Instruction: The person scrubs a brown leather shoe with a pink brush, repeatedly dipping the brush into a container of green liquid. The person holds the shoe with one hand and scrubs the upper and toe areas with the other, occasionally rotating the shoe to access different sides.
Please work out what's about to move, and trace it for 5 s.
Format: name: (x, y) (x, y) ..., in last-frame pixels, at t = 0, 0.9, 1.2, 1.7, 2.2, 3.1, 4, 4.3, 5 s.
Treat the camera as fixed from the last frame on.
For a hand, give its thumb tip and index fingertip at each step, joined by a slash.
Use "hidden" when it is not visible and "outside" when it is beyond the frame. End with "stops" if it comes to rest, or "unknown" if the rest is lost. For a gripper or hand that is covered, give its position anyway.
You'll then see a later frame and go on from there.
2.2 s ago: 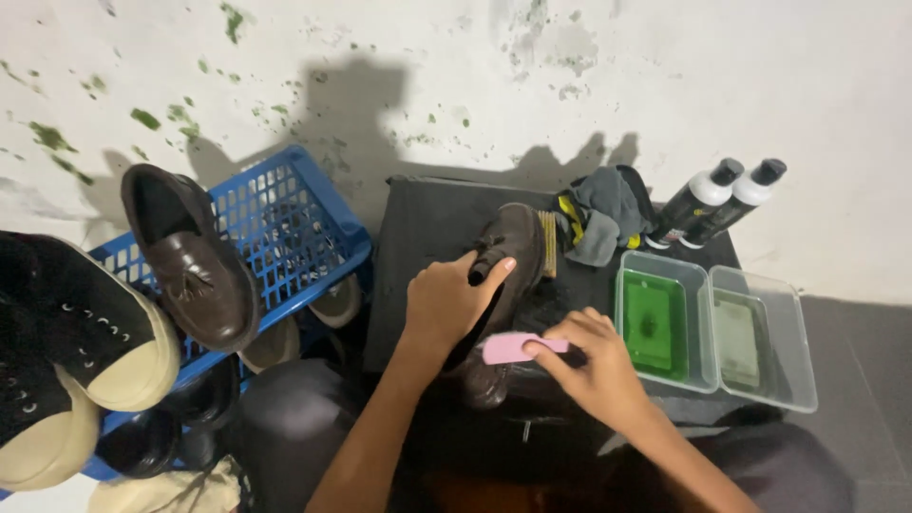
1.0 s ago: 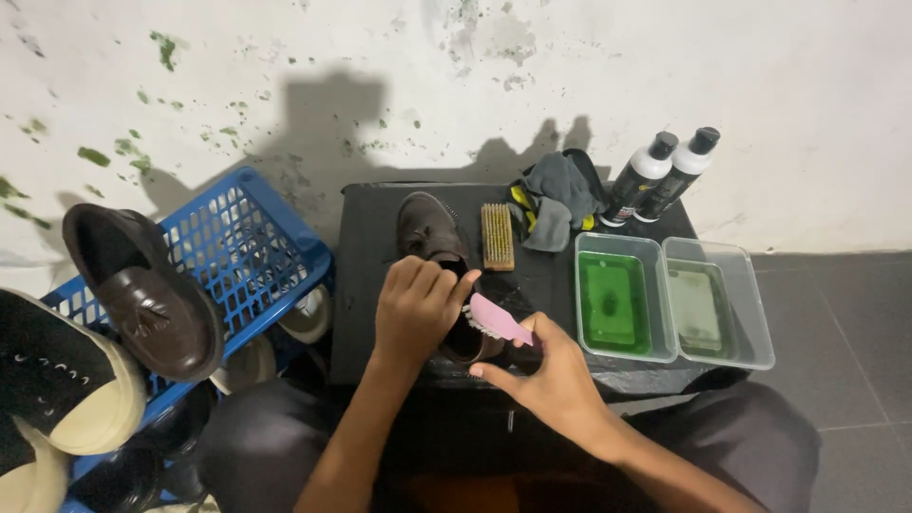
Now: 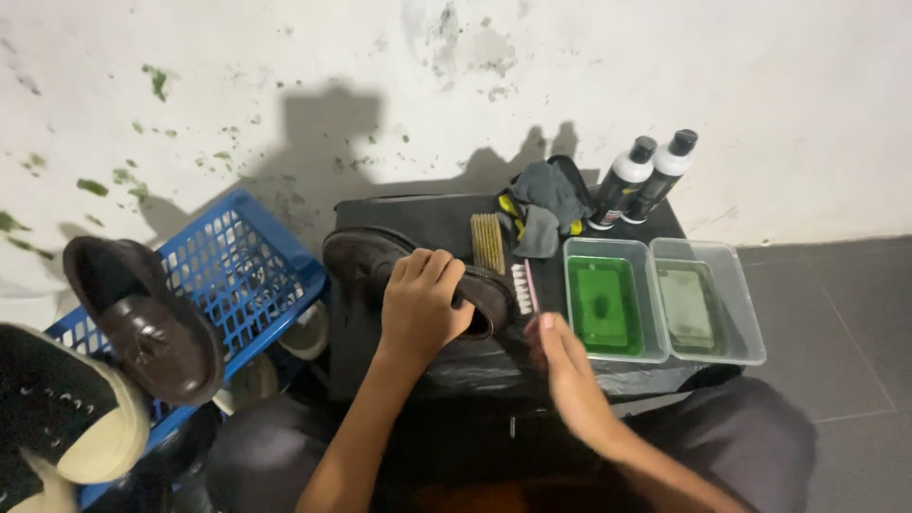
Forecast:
pink scrubbing brush: (529, 298) (518, 310) (519, 309) (512, 314) (519, 316) (519, 300) stops
left hand: (452, 292)/(456, 276) (464, 264)/(467, 258) stops
right hand: (547, 318)/(526, 346) (521, 331)/(512, 359) (523, 330)/(516, 357) (513, 338)/(505, 363) (515, 337)/(508, 365) (520, 322)/(510, 352) (522, 322)/(516, 350) (524, 316)/(524, 346) (527, 326)/(516, 358)

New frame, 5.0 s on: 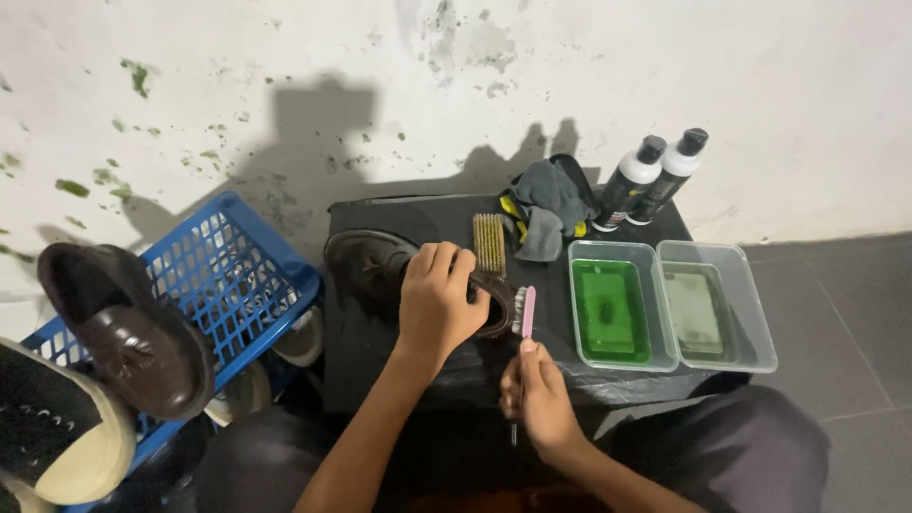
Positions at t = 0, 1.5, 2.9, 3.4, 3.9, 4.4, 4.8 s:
brown leather tassel loafer: (418, 284) (422, 285) (488, 285) (471, 293) (491, 338) (482, 343) (482, 344)
pink scrubbing brush: (526, 319) (521, 331) (505, 349) (531, 332) (588, 292) (529, 306) (525, 302)
left hand: (465, 278)/(466, 277) (467, 269)/(468, 276) (438, 268)/(455, 257) (422, 271)/(434, 252) (452, 263)/(455, 261) (439, 292)/(444, 285) (435, 302)/(440, 293)
right hand: (530, 341)/(519, 374) (518, 352)/(510, 382) (500, 374)/(489, 396) (538, 364)/(542, 365) (605, 330)/(600, 310) (543, 345)/(551, 322) (537, 339)/(547, 328)

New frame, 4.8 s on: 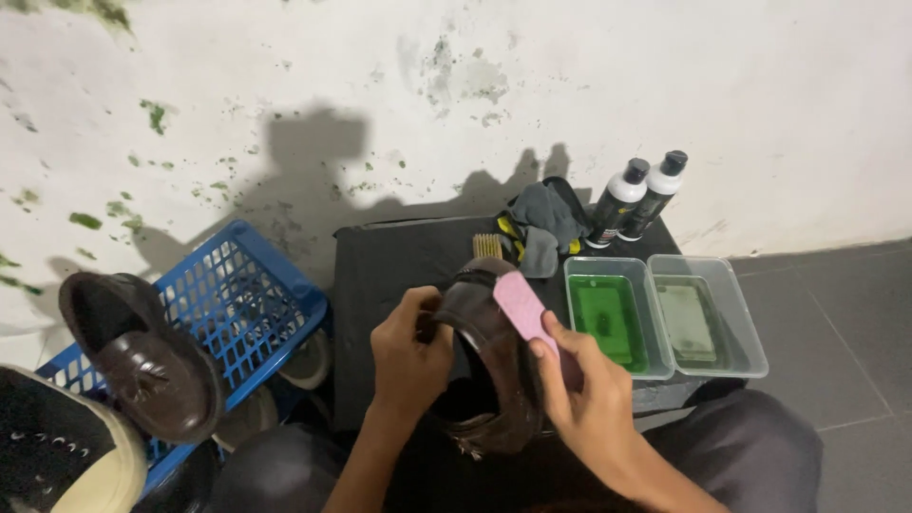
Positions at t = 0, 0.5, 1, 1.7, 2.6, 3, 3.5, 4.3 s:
brown leather tassel loafer: (487, 356) (499, 366) (484, 363) (497, 373) (490, 371) (480, 361) (474, 362) (481, 366)
pink scrubbing brush: (527, 315) (542, 333) (536, 338) (529, 302) (530, 308) (538, 337) (538, 340) (524, 313)
right hand: (539, 350)/(548, 339) (559, 374)/(564, 345) (553, 374)/(559, 349) (546, 337)/(547, 318) (546, 344)/(550, 325) (557, 372)/(556, 345) (557, 375)/(553, 349) (539, 348)/(544, 328)

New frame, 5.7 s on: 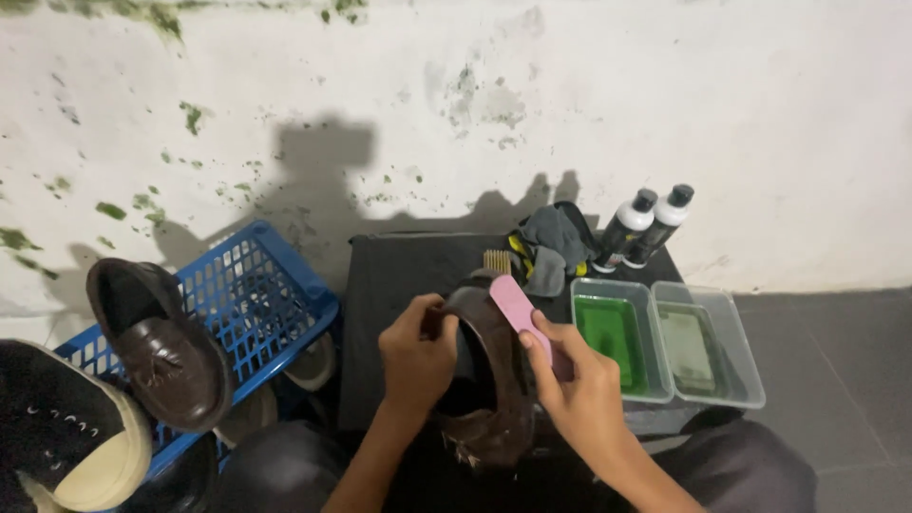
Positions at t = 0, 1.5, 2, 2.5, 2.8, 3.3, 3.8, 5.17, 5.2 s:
brown leather tassel loafer: (484, 370) (467, 362) (465, 362) (465, 358) (458, 359) stops
pink scrubbing brush: (520, 313) (512, 354) (506, 348) (501, 340) (509, 372) (509, 365) (510, 363) (515, 367) (517, 371)
left hand: (446, 314)/(446, 306) (428, 302)/(426, 299) (423, 301)/(422, 298) (417, 298)/(413, 296) (406, 295)/(408, 301) stops
right hand: (529, 345)/(533, 330) (526, 390)/(525, 370) (520, 381)/(519, 361) (514, 372)/(514, 352) (528, 405)/(525, 386) (527, 399)/(530, 389) (526, 398)/(526, 385) (530, 396)/(526, 377) (535, 402)/(531, 384)

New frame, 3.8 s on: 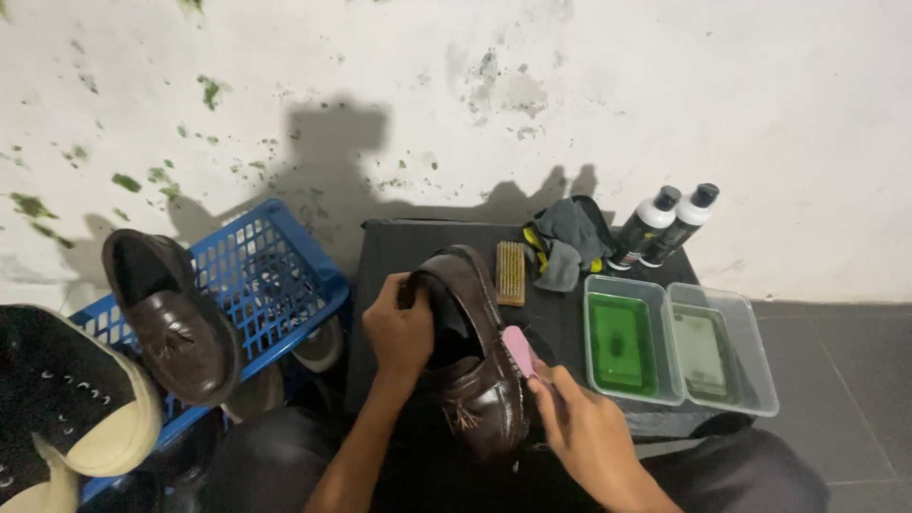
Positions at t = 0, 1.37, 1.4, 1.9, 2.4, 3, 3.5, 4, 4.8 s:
brown leather tassel loafer: (470, 352) (470, 352) (468, 351) (470, 352) (473, 350) (471, 350) (479, 344) stops
pink scrubbing brush: (522, 356) (526, 360) (528, 364) (530, 364) (530, 360) (540, 364) (576, 325) (663, 293) (710, 327)
left hand: (421, 279)/(422, 283) (422, 276)/(424, 288) (420, 276)/(423, 288) (421, 277)/(421, 286) (422, 278)/(420, 287) (417, 270)/(415, 292) (432, 269)/(420, 285) (485, 342)/(462, 295) (496, 382)/(494, 348)
right hand: (536, 392)/(536, 379) (541, 390)/(537, 371) (545, 396)/(542, 379) (546, 397)/(551, 388) (546, 391)/(551, 385) (554, 390)/(555, 385) (598, 349)/(590, 341) (681, 322)/(674, 306) (715, 331)/(728, 340)

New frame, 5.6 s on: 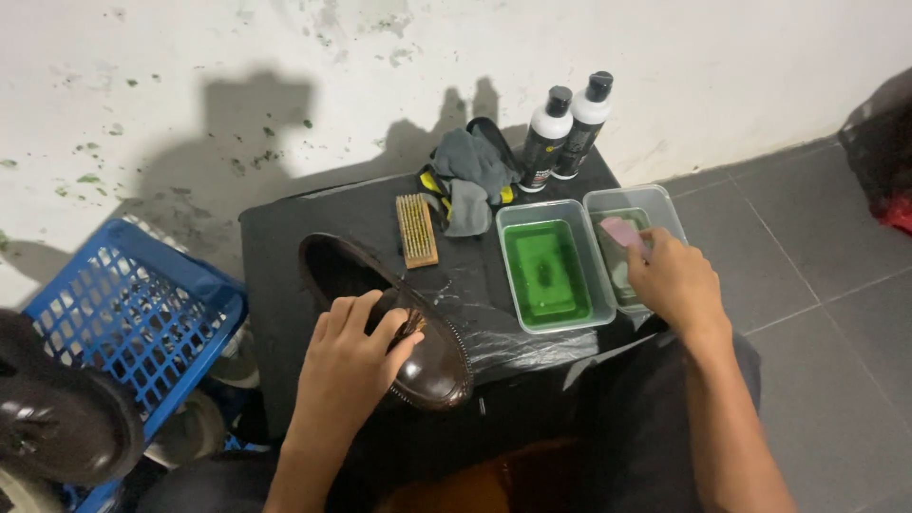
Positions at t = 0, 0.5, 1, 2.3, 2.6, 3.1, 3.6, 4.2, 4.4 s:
brown leather tassel loafer: (386, 321) (374, 326) (359, 331) stops
pink scrubbing brush: (626, 235) (550, 245) (429, 359) (439, 396) (433, 375) (446, 346) (431, 335) (454, 369) (432, 339)
left hand: (413, 342)/(398, 317) (396, 338)/(384, 325) (393, 343)/(379, 335) (400, 327)/(351, 325) (393, 330)/(351, 328) (389, 327)/(350, 331) (387, 325)/(351, 331) (391, 330)/(373, 302) (390, 330)/(374, 316)
right hand: (633, 247)/(641, 246) (576, 270)/(572, 250) (451, 373)/(434, 347) (461, 409)/(456, 390) (459, 396)/(448, 372) (464, 372)/(468, 352) (440, 360)/(452, 345) (469, 391)/(483, 385) (439, 360)/(450, 354)

